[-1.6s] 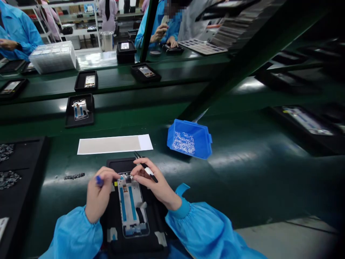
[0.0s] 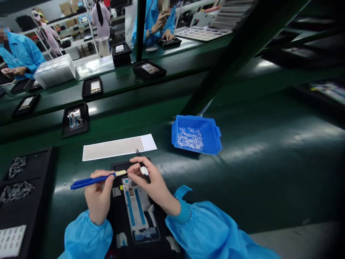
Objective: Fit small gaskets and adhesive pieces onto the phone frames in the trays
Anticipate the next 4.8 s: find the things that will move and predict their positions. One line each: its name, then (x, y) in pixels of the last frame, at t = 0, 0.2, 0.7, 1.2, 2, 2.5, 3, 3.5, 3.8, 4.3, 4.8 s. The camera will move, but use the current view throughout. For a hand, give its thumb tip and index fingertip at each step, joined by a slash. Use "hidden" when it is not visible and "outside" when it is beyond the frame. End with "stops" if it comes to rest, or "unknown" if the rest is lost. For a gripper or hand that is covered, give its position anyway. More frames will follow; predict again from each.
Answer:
blue pen-like tool with cream tip: (99, 179) (103, 188) (104, 171) (102, 173) (122, 175) (129, 177) (134, 179) (133, 182) (139, 181) (116, 188) (138, 192)
black tweezers with white label: (143, 168) (144, 167) (147, 166) (208, 137) (149, 170) stops
left hand: (111, 173)/(108, 175) (116, 178)/(114, 179) (111, 169)/(108, 170) (111, 169)/(106, 169) (131, 175)/(129, 171) (138, 175)/(137, 172) (141, 176)/(141, 173) (141, 178)/(141, 174) (142, 177)/(144, 174) (121, 179)/(126, 179) (128, 183)/(134, 176)
right hand: (129, 173)/(130, 162) (129, 172)/(131, 161) (134, 172)/(134, 161) (203, 135)/(200, 127) (146, 173)/(139, 167) (148, 175)/(139, 167) (149, 174)/(140, 168) (148, 174)/(140, 168) (149, 174)/(140, 168) (147, 174)/(140, 168) (147, 172)/(139, 168)

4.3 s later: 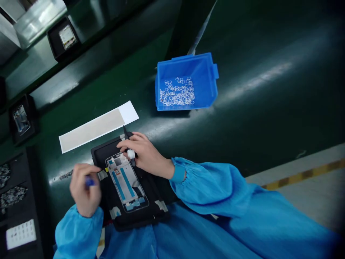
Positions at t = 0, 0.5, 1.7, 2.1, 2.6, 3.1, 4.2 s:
blue pen-like tool with cream tip: (90, 183) (123, 171) (123, 129) (123, 129) (99, 141) (112, 148) (113, 147)
black tweezers with white label: (130, 148) (130, 149) (126, 101) (126, 102) (143, 146) (136, 149) (135, 148)
left hand: (95, 170)/(100, 168) (111, 167)/(117, 157) (113, 129)/(120, 121) (113, 130)/(120, 120) (104, 142)/(107, 142) (114, 152)/(115, 157) (115, 153)/(115, 157)
right hand: (128, 152)/(117, 150) (127, 151)/(116, 150) (115, 105)/(123, 107) (114, 104)/(123, 106) (125, 143)/(135, 148) (122, 150)/(128, 155) (122, 149)/(127, 155)

